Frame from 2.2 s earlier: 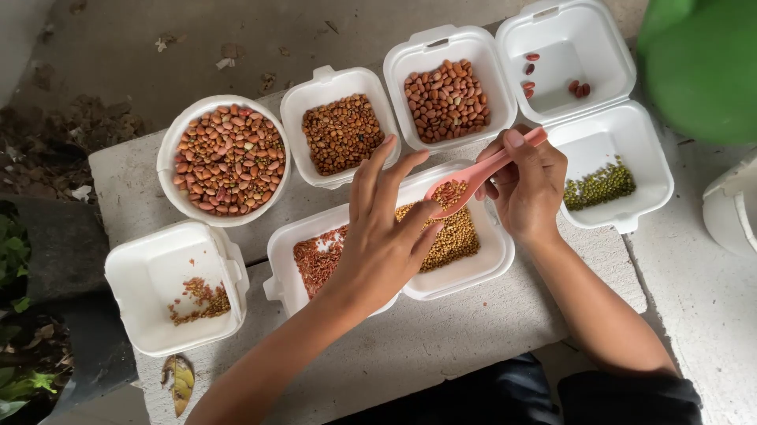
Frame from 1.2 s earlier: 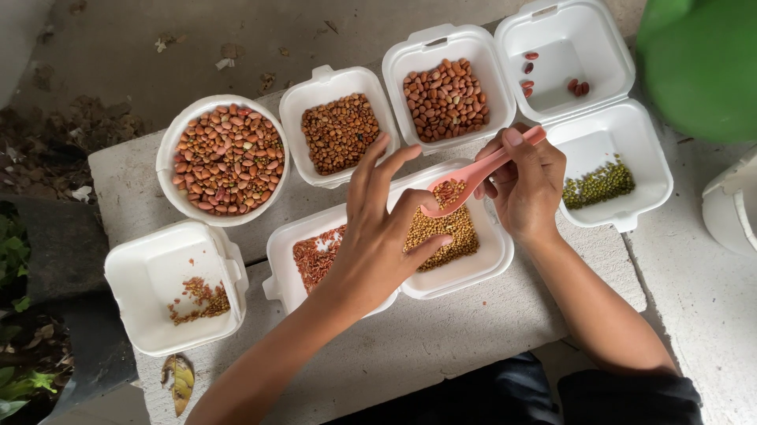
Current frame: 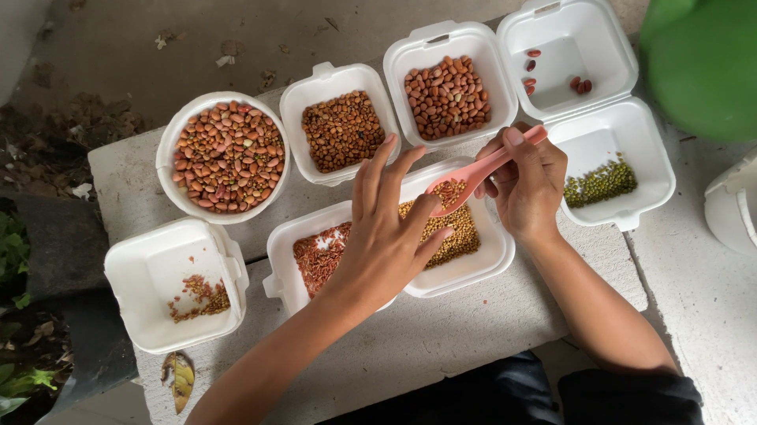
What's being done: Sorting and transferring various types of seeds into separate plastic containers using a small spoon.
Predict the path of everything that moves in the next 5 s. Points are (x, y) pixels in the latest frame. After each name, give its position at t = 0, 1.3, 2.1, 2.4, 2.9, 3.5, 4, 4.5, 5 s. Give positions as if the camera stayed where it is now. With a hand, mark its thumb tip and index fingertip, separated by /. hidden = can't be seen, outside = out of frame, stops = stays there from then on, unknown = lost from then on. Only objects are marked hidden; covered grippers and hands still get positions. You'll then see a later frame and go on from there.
left hand: (453, 227)/(431, 207) (456, 230)/(431, 205) (451, 232)/(433, 203) (451, 231)/(427, 211) (455, 233)/(427, 208) (447, 232)/(435, 207) (434, 216)/(430, 210) (426, 225)/(432, 222) (422, 210)/(423, 221)

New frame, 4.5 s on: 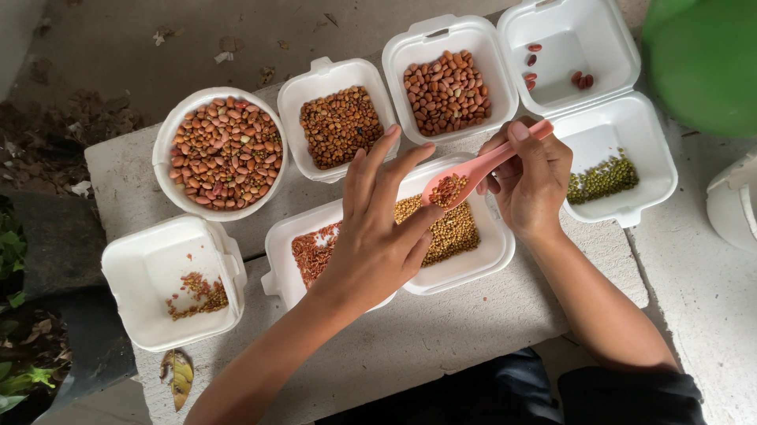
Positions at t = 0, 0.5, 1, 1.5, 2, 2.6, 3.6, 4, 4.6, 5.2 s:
left hand: (425, 221)/(431, 219) (422, 206)/(423, 217) (421, 215)/(435, 208) (416, 217)/(434, 211) (415, 216)/(434, 219) (420, 216)/(436, 210) (419, 216)/(436, 216) (410, 211)/(427, 212) (426, 219)/(443, 208) (429, 219)/(442, 211)

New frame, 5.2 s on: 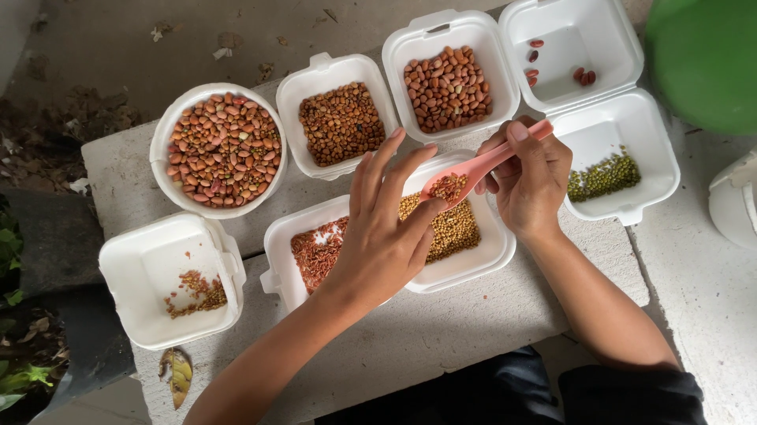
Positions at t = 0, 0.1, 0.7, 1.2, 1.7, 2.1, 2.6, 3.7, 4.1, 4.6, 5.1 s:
left hand: (429, 216)/(442, 209) (426, 218)/(445, 207) (434, 218)/(452, 205) (428, 219)/(443, 216) (435, 219)/(453, 204) (431, 217)/(439, 202) (427, 216)/(444, 193) (417, 220)/(441, 211) (430, 221)/(438, 206) (426, 219)/(438, 201) (423, 218)/(447, 212)

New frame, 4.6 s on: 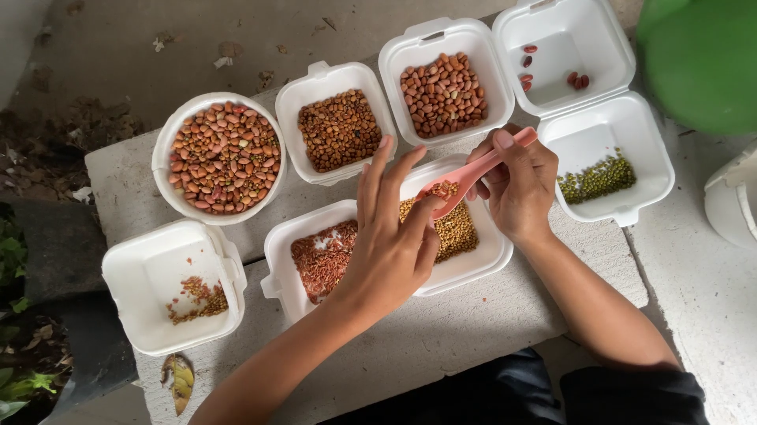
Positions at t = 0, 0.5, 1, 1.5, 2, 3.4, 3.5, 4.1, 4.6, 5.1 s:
left hand: (423, 222)/(434, 205) (420, 221)/(442, 215) (420, 227)/(438, 209) (418, 223)/(436, 216) (437, 216)/(435, 216) (455, 219)/(442, 196) (455, 219)/(445, 192) (458, 225)/(451, 207) (453, 215)/(439, 199) (454, 223)/(438, 208)

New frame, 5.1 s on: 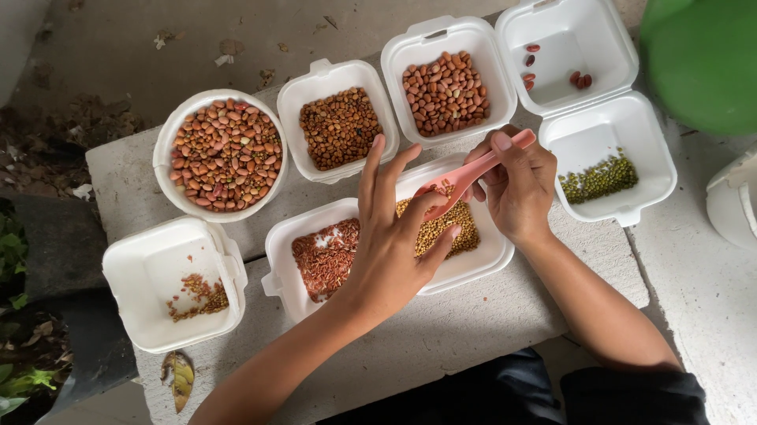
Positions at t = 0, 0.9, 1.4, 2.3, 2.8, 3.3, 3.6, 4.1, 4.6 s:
left hand: (456, 222)/(440, 206) (441, 213)/(437, 213) (444, 219)/(438, 218) (442, 211)/(438, 215) (449, 213)/(437, 197) (455, 216)/(448, 193) (459, 219)/(446, 197) (452, 215)/(446, 196) (448, 213)/(445, 210)

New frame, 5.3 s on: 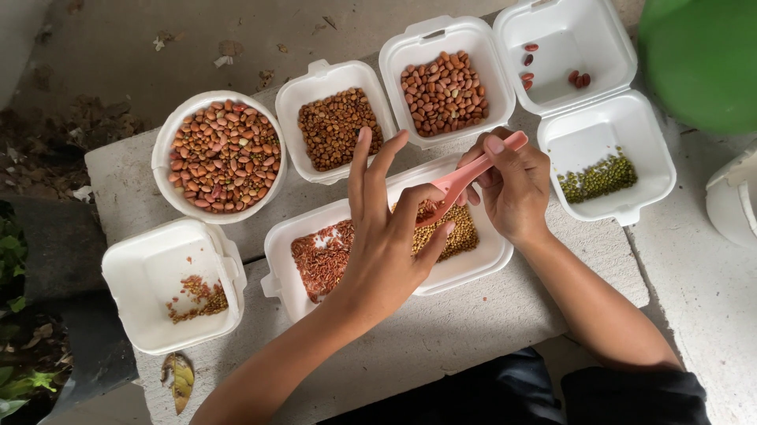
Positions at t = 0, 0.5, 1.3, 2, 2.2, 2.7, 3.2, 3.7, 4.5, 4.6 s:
left hand: (446, 216)/(432, 201) (449, 212)/(435, 206) (441, 220)/(440, 214) (452, 217)/(443, 195) (447, 216)/(439, 200) (449, 217)/(442, 201) (441, 213)/(441, 214) (442, 212)/(441, 218) (441, 219)/(437, 220) (443, 220)/(445, 220)

